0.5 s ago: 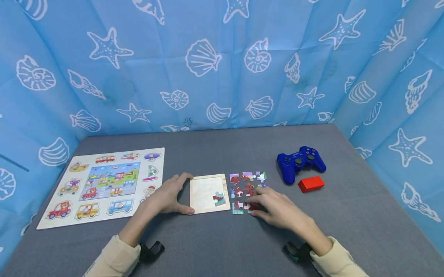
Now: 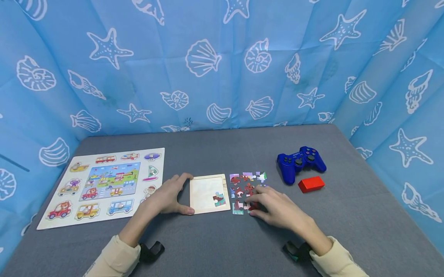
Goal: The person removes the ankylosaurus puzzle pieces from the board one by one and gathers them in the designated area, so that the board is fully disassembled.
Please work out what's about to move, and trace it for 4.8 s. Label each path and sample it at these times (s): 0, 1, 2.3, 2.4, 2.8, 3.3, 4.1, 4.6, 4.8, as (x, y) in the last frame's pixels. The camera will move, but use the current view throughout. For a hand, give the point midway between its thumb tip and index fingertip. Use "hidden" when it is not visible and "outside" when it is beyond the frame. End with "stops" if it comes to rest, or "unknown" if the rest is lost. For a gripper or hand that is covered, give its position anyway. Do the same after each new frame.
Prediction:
teal and red corner puzzle piece: (219, 199) (219, 201) (220, 202) (220, 202) (220, 202) (220, 202) (220, 202) (233, 200) (240, 200)
right hand: (252, 208) (222, 202) (221, 208) (221, 208) (222, 208) (222, 207) (223, 205) (236, 202) (243, 201)

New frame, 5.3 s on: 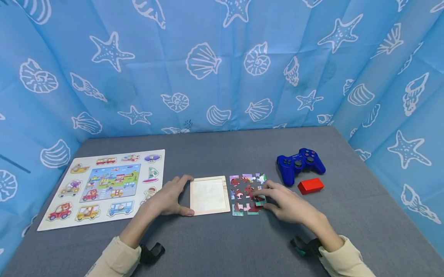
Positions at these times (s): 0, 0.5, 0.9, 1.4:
right hand: (262, 202) (267, 206) stops

